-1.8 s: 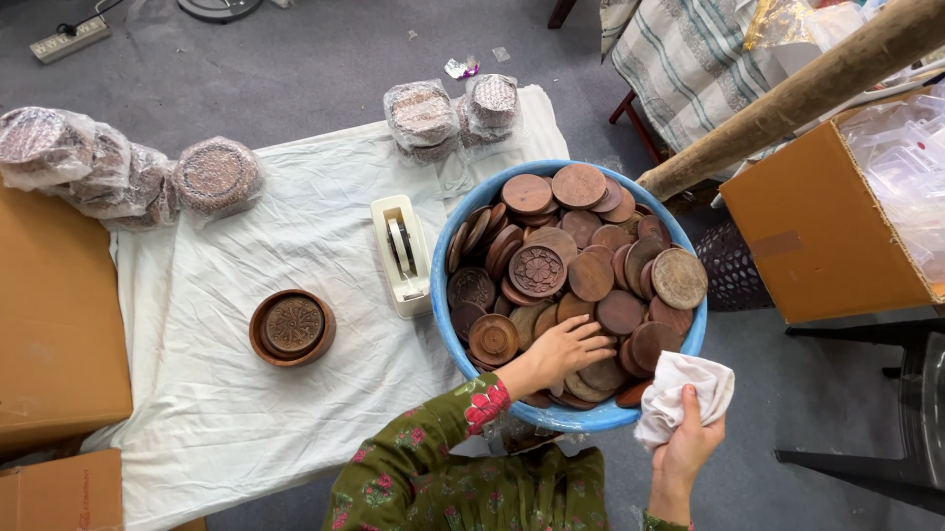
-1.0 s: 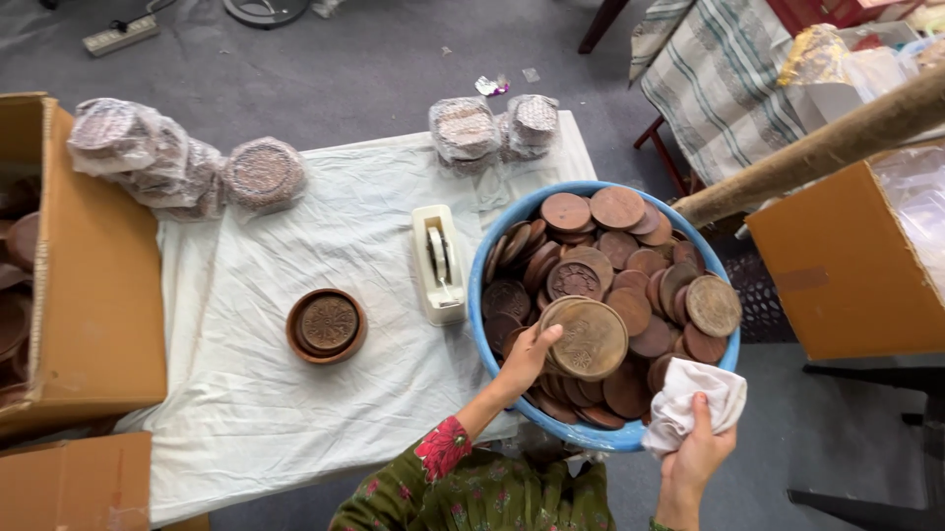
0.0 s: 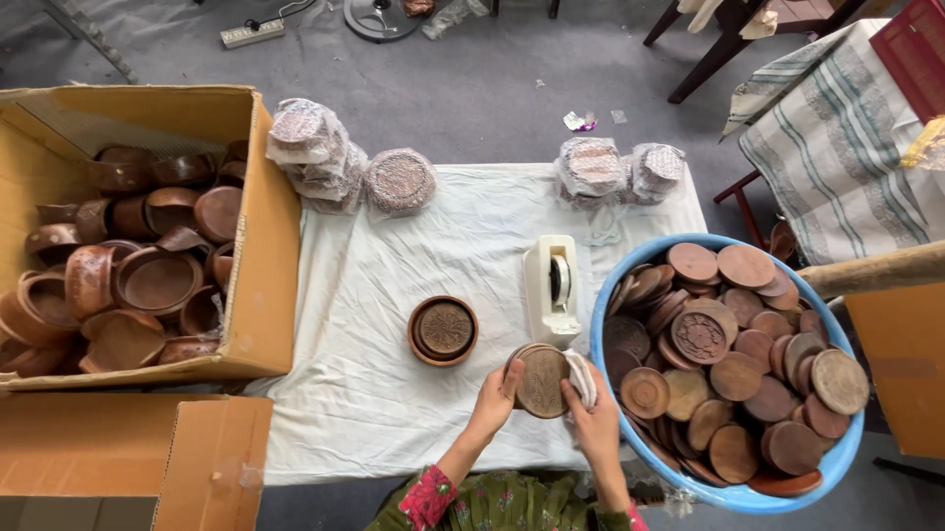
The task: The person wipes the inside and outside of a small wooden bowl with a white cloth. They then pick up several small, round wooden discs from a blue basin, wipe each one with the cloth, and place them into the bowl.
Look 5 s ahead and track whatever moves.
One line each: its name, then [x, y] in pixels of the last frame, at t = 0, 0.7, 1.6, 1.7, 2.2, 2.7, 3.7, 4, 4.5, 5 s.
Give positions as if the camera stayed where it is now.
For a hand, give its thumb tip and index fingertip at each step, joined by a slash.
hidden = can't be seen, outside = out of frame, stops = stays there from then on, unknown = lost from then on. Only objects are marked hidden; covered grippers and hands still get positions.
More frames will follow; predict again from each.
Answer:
white cloth: [580, 379] [577, 419] [484, 386] [500, 415] [518, 418] [510, 373] [448, 365] [442, 380] [520, 352] [424, 363]
dark brown wooden disc: [520, 361] [536, 362] [478, 353] [502, 372] [506, 373] hidden hidden hidden [485, 375] [471, 384]
carved wooden disc with pale rim: [542, 381] [532, 403] stops
left hand: [521, 365]/[526, 375] [535, 361]/[534, 363] [452, 402]/[478, 349] [455, 416]/[485, 357] [487, 446]/[498, 361] [444, 404]/[491, 398] [431, 359]/[465, 342] [436, 371]/[429, 324] [416, 361]/[449, 353] [433, 351]/[459, 324]
right hand: [569, 386]/[578, 370] [578, 413]/[594, 390] [479, 408]/[503, 354] [503, 410]/[521, 368] [536, 404]/[515, 374] [470, 414]/[474, 369] [439, 388]/[449, 332] [446, 380]/[454, 346] [518, 339]/[506, 349] [413, 393]/[409, 353]

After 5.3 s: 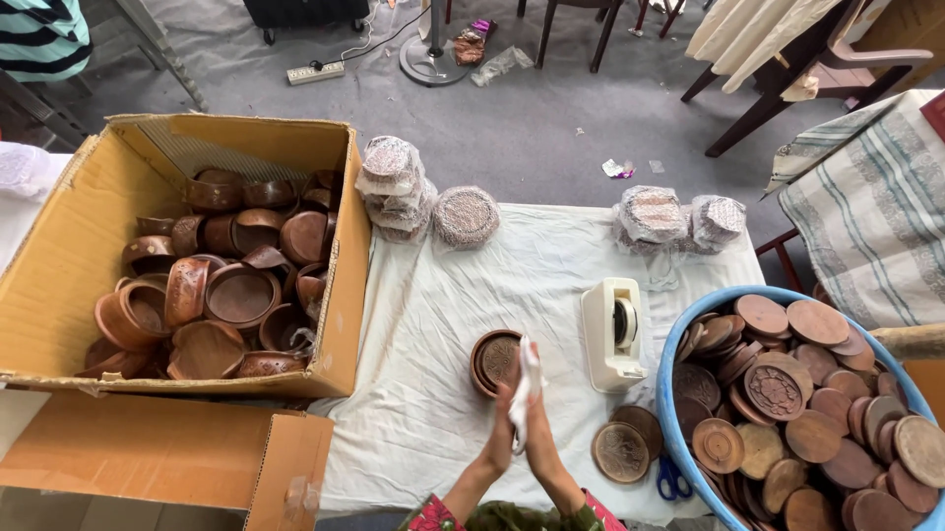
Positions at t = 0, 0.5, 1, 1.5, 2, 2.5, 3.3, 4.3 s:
white cloth: [523, 392] [536, 429] [581, 431] [594, 445] [626, 442] [632, 435] [493, 440] [529, 407]
dark brown wooden disc: [525, 426] [511, 434] [511, 362] [504, 359] stops
carved wooden disc with pale rim: [620, 451] [620, 451] [620, 451] [620, 451] [608, 442] [614, 435] [542, 415] [499, 423]
left hand: [494, 381]/[517, 352] [520, 454]/[518, 394] [523, 392]/[500, 329] [528, 416]/[525, 372] [490, 394]/[480, 365] [461, 391]/[465, 384] [495, 397]/[546, 389] [467, 386]/[507, 379]
right hand: [533, 397]/[533, 360] [538, 423]/[524, 422] [589, 415]/[585, 408] [602, 431]/[598, 424] [589, 459]/[626, 420] [621, 447]/[633, 422] [482, 461]/[495, 405] [528, 417]/[526, 393]

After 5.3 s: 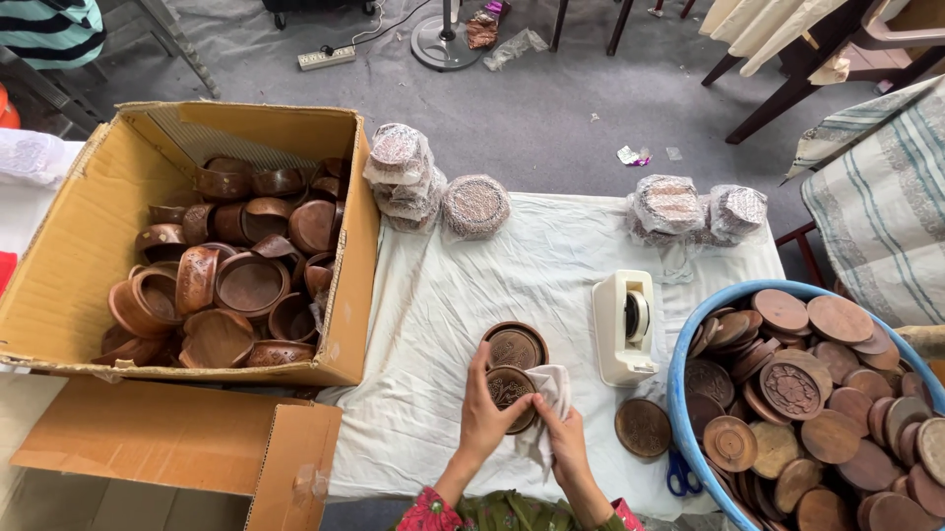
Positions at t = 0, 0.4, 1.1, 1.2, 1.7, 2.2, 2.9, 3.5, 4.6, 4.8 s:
white cloth: [548, 407] [536, 380] [515, 400] [527, 397] [550, 420] [581, 417] [609, 429] [566, 412] [542, 369] [541, 370]
carved wooden disc with pale rim: [509, 398] [513, 397] [545, 387] [543, 381] [530, 386] [519, 390] [516, 352] [517, 354] [508, 349] [508, 354]
left hand: [530, 394]/[493, 346] [489, 370]/[531, 364] [500, 377]/[545, 368] [484, 371]/[550, 373] [554, 448]/[533, 374] [518, 408]/[516, 391] [518, 381]/[522, 349] [521, 378]/[523, 329] [483, 355]/[473, 337] [480, 355]/[474, 339]
right hand: [539, 398]/[532, 393] [526, 397]/[531, 367] [503, 428]/[509, 381] [508, 426]/[520, 379] [553, 400]/[533, 407] [574, 403]/[572, 403] [604, 420]/[603, 413] [562, 419]/[562, 392] [538, 362]/[541, 343] [539, 365]/[545, 345]

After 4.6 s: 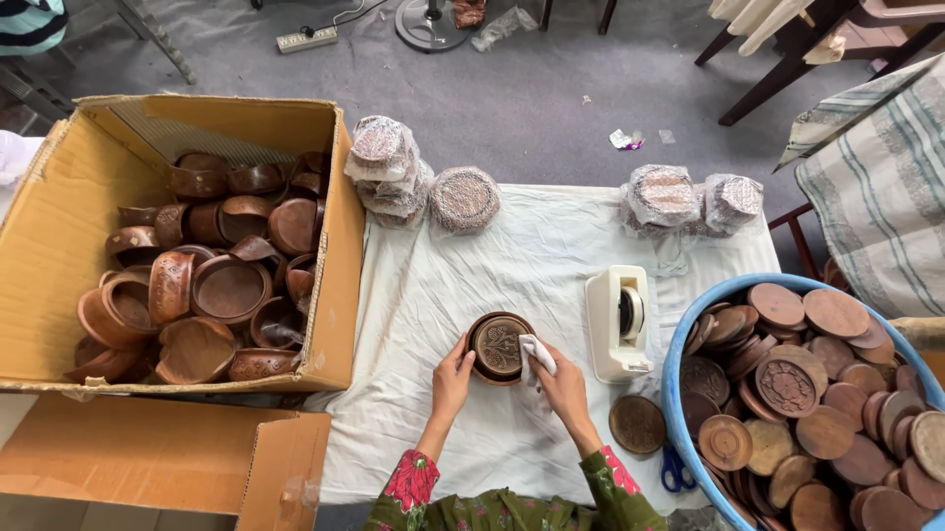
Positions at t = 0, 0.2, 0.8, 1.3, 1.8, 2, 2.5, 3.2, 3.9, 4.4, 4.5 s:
white cloth: [534, 364] [534, 367] [546, 370] [557, 383] [617, 416] [634, 423] [620, 421] [804, 445] [618, 414] [632, 429] [632, 429]
olive-brown wooden disc: [636, 425] [636, 425] [636, 425] [636, 425] [636, 425] [643, 422] [653, 416] [752, 418] [756, 468] stops
left hand: [474, 351]/[464, 332] [472, 351]/[465, 334] [463, 350]/[462, 338] [472, 352]/[468, 339] [406, 390]/[410, 379] [423, 401]/[424, 387] [480, 415]/[484, 404] [478, 421]/[482, 409] [463, 410]/[468, 396] [455, 388]/[455, 362] [462, 366]/[459, 345]
right hand: [531, 358]/[534, 338] [532, 361]/[538, 340] [542, 362]/[542, 357] [552, 368]/[549, 364] [611, 422]/[617, 401] [626, 430]/[641, 401] [615, 440]/[624, 403] [790, 433]/[814, 434] [604, 434]/[640, 409] [583, 439]/[619, 408] [548, 426]/[574, 386]

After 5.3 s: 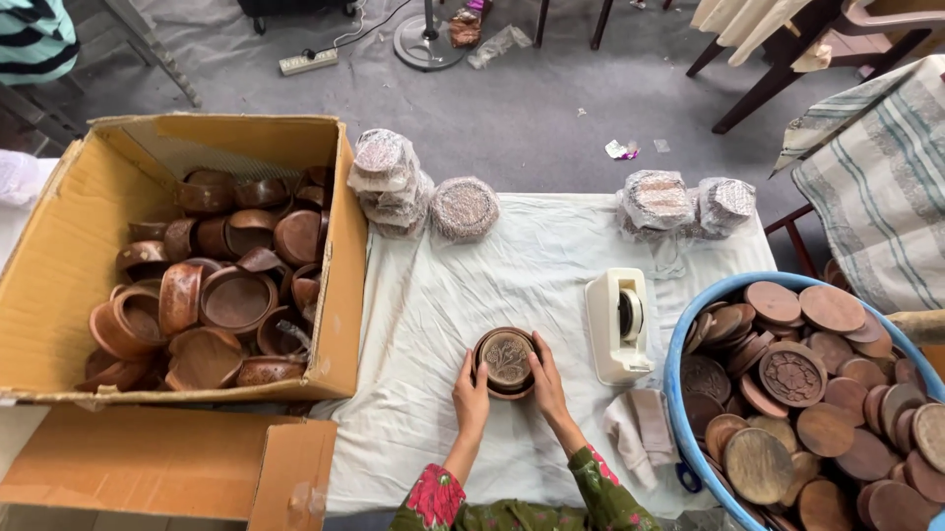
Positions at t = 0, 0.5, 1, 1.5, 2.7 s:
white cloth: [639, 432] [639, 432] [639, 432] [600, 397] [529, 336]
left hand: [483, 362]/[471, 349] [512, 406]/[464, 343] [510, 409]/[462, 352] [526, 406]/[465, 339] [531, 405]/[470, 338]
right hand: [533, 356]/[536, 332] [519, 395]/[552, 335] [524, 405]/[545, 344] [609, 423]/[600, 395] [548, 336]/[539, 317]

